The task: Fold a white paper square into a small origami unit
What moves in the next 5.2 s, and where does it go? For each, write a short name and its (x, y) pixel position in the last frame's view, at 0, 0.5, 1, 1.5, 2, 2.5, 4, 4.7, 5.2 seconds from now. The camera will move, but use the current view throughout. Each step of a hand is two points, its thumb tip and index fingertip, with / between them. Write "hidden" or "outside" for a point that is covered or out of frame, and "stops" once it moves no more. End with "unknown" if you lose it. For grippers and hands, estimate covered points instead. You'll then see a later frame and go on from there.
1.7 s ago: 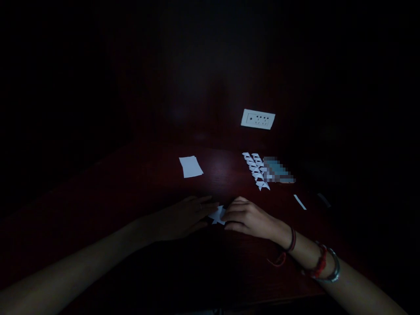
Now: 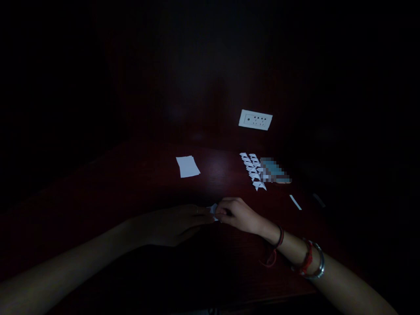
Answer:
left hand: (197, 230)/(216, 222) (195, 227)/(217, 221) (194, 222)/(217, 220) (184, 223)/(212, 221) (186, 222)/(213, 221) (189, 220)/(211, 216) (193, 228)/(214, 223) (189, 225)/(214, 223) (191, 225)/(215, 224)
right hand: (219, 216)/(219, 219) (221, 216)/(220, 219) (221, 218)/(216, 218) (231, 224)/(216, 224) (229, 218)/(214, 218) (228, 221)/(219, 211) (216, 213)/(216, 214) (226, 223)/(215, 221) (230, 220)/(216, 222)

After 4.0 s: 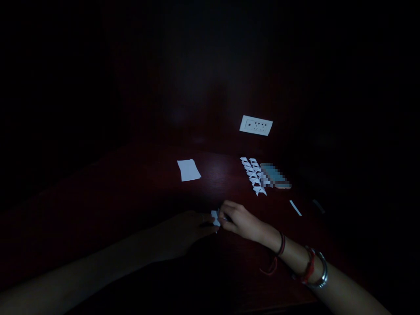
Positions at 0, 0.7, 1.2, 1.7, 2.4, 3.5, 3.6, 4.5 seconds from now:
white folded origami paper: (215, 220) (218, 220) (218, 220) (221, 219) (223, 224) (221, 223) (221, 223) (211, 218)
left hand: (198, 236)/(220, 231) (194, 232)/(220, 232) (197, 233)/(221, 233) (200, 232)/(222, 232) (197, 233)/(222, 232) (196, 236)/(221, 231) (196, 236)/(221, 231) (192, 220)/(215, 216)
right hand: (221, 221)/(221, 222) (232, 231)/(220, 229) (236, 228)/(221, 229) (229, 210)/(221, 205) (225, 220)/(218, 223) (229, 222)/(221, 222) (229, 223)/(221, 221) (226, 231)/(217, 210)

